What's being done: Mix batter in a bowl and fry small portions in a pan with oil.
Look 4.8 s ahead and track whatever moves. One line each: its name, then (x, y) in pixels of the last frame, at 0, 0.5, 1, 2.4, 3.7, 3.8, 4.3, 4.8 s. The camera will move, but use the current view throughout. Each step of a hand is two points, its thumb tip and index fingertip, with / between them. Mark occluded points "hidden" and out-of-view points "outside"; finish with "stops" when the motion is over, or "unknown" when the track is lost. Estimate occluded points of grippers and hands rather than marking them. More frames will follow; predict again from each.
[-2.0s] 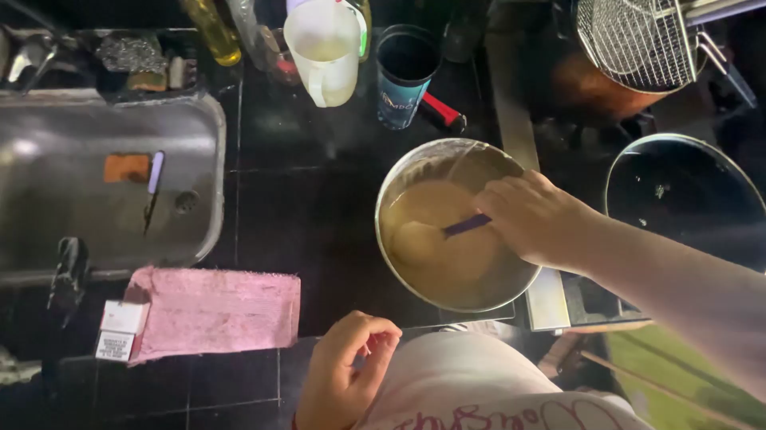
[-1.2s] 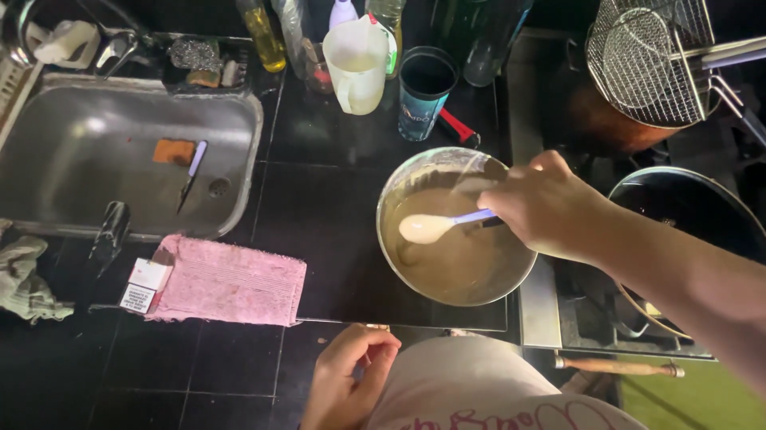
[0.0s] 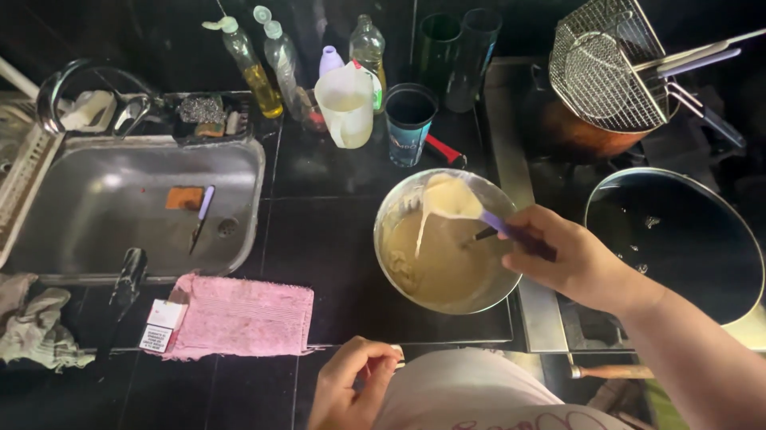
purple plastic ladle: (488, 217) (448, 248) (442, 224) (378, 239) (374, 224) (379, 222) stops
metal spoon with blue handle: (481, 235) hidden hidden (514, 223) (505, 200) (495, 204) (500, 215) (506, 200)
left hand: (391, 357)/(399, 361) (386, 313)/(387, 305) (447, 233)/(435, 235) (362, 232)/(372, 239) (328, 226)/(347, 222) (335, 225)/(352, 221) (334, 227)/(357, 220) (334, 224)/(356, 216)
right hand: (507, 261)/(505, 240) (495, 242)/(484, 244) (453, 232)/(449, 202) (560, 212)/(541, 210) (537, 216)/(531, 198) (530, 221)/(524, 205) (520, 229)/(519, 216) (536, 217)/(531, 200)

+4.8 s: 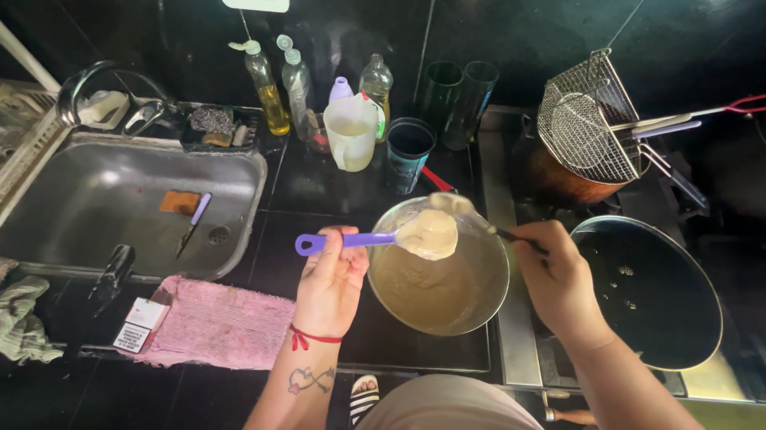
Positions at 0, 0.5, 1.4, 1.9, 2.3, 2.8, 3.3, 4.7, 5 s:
purple plastic ladle: (376, 239) (362, 229) (412, 254) (483, 318) (481, 299) (471, 279) (465, 279) (469, 267) (464, 266)
metal spoon with blue handle: (492, 229) (492, 262) (511, 249) (476, 263) (464, 253) (472, 250) (429, 222) (389, 230) (386, 230)
left hand: (330, 235)/(352, 229) (324, 229)/(338, 222) (414, 256)/(424, 250) (478, 316)/(483, 305) (488, 298)/(484, 293) (477, 292)/(476, 260) (432, 236)/(414, 229) (383, 211)/(372, 225) (382, 214)/(371, 224)
right hand: (518, 247)/(514, 231) (515, 271)/(511, 258) (552, 283)/(549, 270) (504, 299)/(502, 307) (505, 296)/(508, 286) (488, 275)/(497, 291) (500, 273)/(496, 283) (527, 279)/(505, 272) (515, 275)/(499, 271)

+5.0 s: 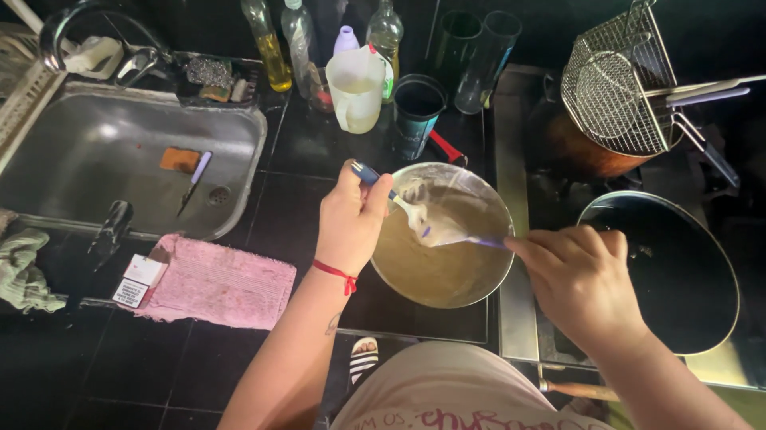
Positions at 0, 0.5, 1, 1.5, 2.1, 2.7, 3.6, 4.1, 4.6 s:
purple plastic ladle: (474, 239) (446, 234) (438, 244) (422, 263) (427, 268) (419, 252) (417, 263) (412, 252) (415, 270)
metal spoon with blue handle: (393, 197) (381, 216) (381, 231) (371, 260) (354, 245) (353, 233) (346, 228) (342, 224) (343, 217)
left hand: (389, 180)/(377, 189) (389, 213)/(373, 210) (390, 231)/(372, 229) (379, 262)/(365, 258) (358, 250)/(350, 242) (356, 240)/(348, 232) (349, 234)/(343, 222) (344, 229)/(339, 218) (343, 222)/(339, 212)
right hand: (529, 251)/(512, 246) (483, 234)/(474, 237) (458, 235)/(457, 230) (439, 252)/(433, 251) (440, 273)/(439, 259) (436, 244)/(435, 242) (425, 263)/(436, 259) (438, 251)/(436, 253) (424, 264)/(434, 265)

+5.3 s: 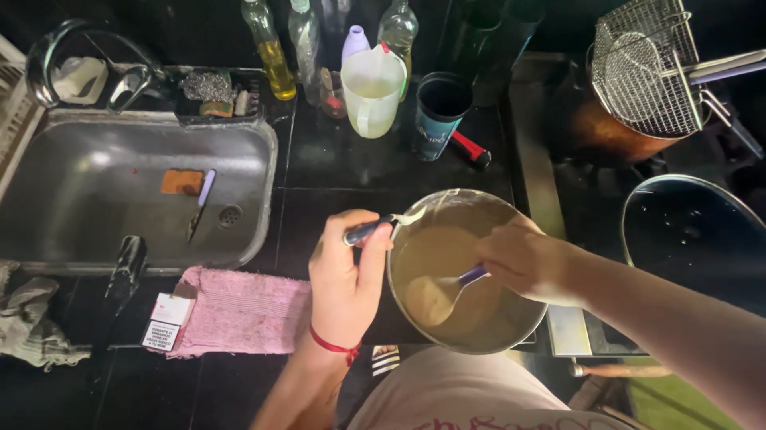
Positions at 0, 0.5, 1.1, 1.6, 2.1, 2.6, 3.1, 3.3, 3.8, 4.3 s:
purple plastic ladle: (464, 279) (500, 270) (516, 264) (509, 271) (514, 276) (513, 273) (521, 271) (525, 263) stops
metal spoon with blue handle: (390, 220) (394, 216) (406, 224) (404, 230) (403, 235) (413, 246) (428, 249) (428, 249) (436, 262) (448, 259)
left hand: (380, 226)/(375, 218) (380, 230)/(371, 220) (391, 239)/(384, 227) (387, 242)/(379, 232) (388, 248)/(380, 235) (407, 249)/(404, 244) (406, 260)/(422, 249) (407, 260)/(424, 252) (421, 267)/(438, 252) (429, 252)/(430, 242)
right hand: (484, 271)/(480, 272) (529, 280)/(521, 274) (552, 285)/(544, 283) (537, 302)/(539, 296) (534, 306)/(531, 285) (548, 297)/(527, 303) (553, 295)/(544, 293) (559, 288)/(544, 288) (560, 287)/(544, 290) (556, 295)/(555, 279)

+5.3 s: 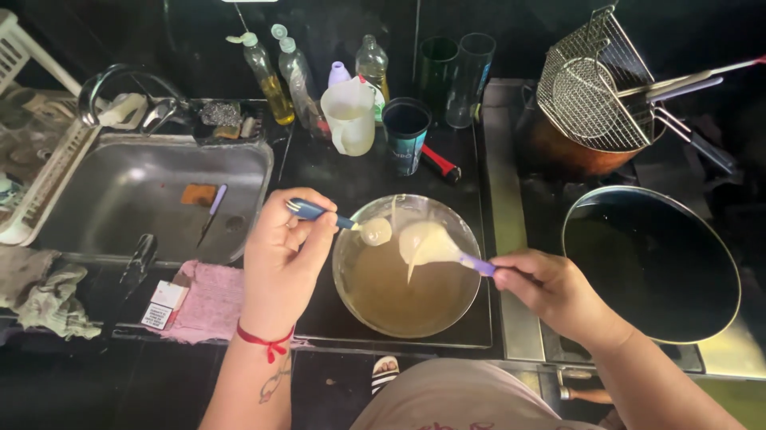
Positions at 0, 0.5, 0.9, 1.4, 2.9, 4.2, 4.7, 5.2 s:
purple plastic ladle: (467, 260) (455, 269) (460, 274) (471, 273) (667, 245) (687, 251) (680, 251) (693, 247)
metal spoon with blue handle: (354, 226) (346, 231) (345, 224) (375, 201) (600, 181) (619, 192) (606, 197) (608, 201)
left hand: (330, 218)/(327, 207) (324, 223)/(319, 213) (323, 217)/(320, 209) (341, 183)/(343, 175) (584, 140)/(588, 128) (622, 164)/(615, 153) (607, 168)/(603, 158) (609, 175)/(611, 166)
right hand: (498, 278)/(490, 266) (479, 291)/(475, 287) (483, 288)/(466, 299) (510, 284)/(495, 284) (723, 258)/(711, 267) (745, 260)/(717, 265) (742, 265)/(715, 266) (753, 260)/(728, 258)

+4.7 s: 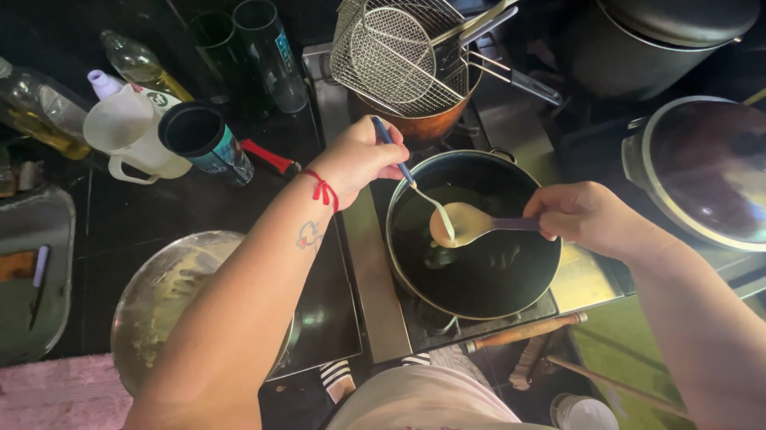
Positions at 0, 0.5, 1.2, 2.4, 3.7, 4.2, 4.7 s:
purple plastic ladle: (498, 223) (507, 217) (533, 199) (518, 236) (199, 357) (220, 329) (212, 331)
metal spoon with blue handle: (413, 185) (413, 192) (420, 182) (437, 169) hidden hidden (167, 367)
left hand: (406, 153)/(399, 141) (408, 162)/(406, 151) (412, 150)/(407, 142) (424, 139)/(411, 127) unknown
right hand: (550, 227)/(530, 231) (557, 221)/(538, 222) (559, 231)/(563, 219) (541, 258)/(507, 278) (217, 371)/(204, 407) (219, 397)/(258, 358) (222, 377)/(224, 370)

